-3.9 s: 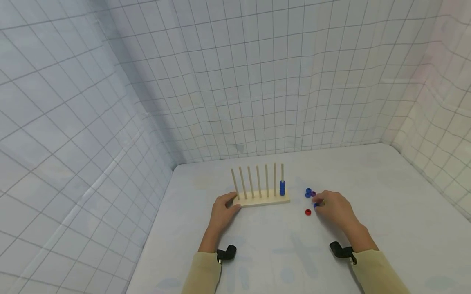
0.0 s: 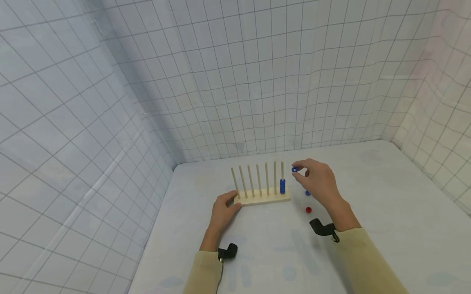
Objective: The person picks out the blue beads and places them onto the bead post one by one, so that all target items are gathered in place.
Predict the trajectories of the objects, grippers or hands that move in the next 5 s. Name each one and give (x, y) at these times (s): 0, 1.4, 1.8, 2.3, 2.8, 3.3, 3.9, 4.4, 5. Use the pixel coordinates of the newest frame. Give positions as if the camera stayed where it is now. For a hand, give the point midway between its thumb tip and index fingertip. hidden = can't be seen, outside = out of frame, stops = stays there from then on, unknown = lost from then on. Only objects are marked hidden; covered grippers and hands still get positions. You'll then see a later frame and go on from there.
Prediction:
blue bead: (295, 170) (284, 159) (283, 160) (283, 161) (282, 163) (281, 164) (282, 168) (282, 171) (282, 175)
right hand: (285, 170) (274, 160) (274, 160) (273, 161) (273, 163) (273, 164) (273, 168) (273, 171) (274, 175)

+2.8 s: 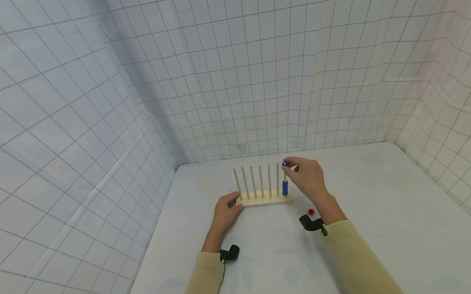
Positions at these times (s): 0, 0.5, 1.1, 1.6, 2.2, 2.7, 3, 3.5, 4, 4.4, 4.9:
blue bead: (285, 164) (284, 166) (285, 170) (285, 173) (285, 176) (285, 178) stops
right hand: (275, 164) (275, 166) (276, 169) (276, 172) (276, 176) (276, 179) (277, 179) (283, 177) (297, 181) (302, 188) (301, 194)

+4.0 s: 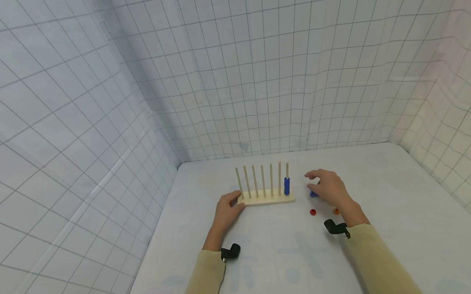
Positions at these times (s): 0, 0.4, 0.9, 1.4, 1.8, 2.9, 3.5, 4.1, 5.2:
blue bead: (313, 195) (313, 195) (312, 194) (311, 193) (310, 191) (306, 183) (303, 177) (301, 170) (291, 160)
right hand: (299, 181) (304, 188) (303, 194) (302, 194) (302, 192) (297, 184) (295, 179) (291, 171) (281, 160)

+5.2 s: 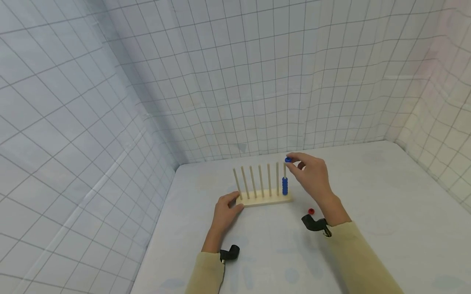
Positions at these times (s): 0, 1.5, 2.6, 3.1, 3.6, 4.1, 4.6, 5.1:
blue bead: (288, 160) (284, 163) (285, 170) (284, 173) stops
right hand: (279, 160) (275, 164) (276, 169) (276, 173) (276, 175) (276, 176) (277, 176) (284, 177)

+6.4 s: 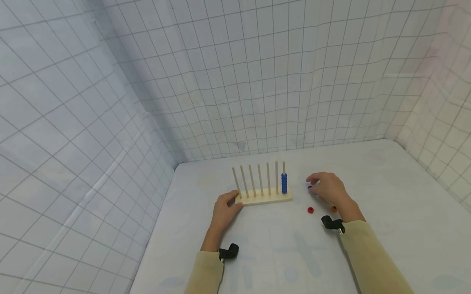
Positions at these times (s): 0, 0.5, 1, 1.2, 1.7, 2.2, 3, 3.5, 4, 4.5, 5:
blue bead: (310, 188) (310, 187) (308, 185) (308, 181) (306, 173) (304, 166) (298, 164) (293, 160) (288, 157) (285, 158) (284, 161)
right hand: (300, 186) (301, 188) (300, 185) (299, 182) (297, 174) (294, 165) (289, 164) (284, 160) (278, 158) (275, 158) (274, 161)

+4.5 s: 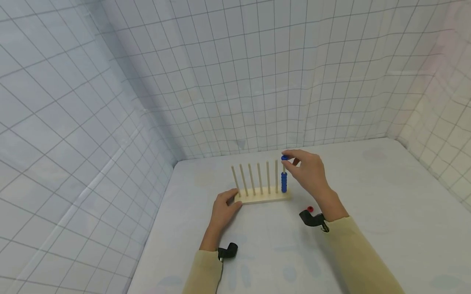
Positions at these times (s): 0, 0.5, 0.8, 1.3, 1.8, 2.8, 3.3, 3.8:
blue bead: (285, 158) (284, 160) (284, 161) (284, 163) (284, 165) (284, 171) stops
right hand: (275, 158) (274, 160) (274, 161) (274, 163) (275, 165) (275, 171) stops

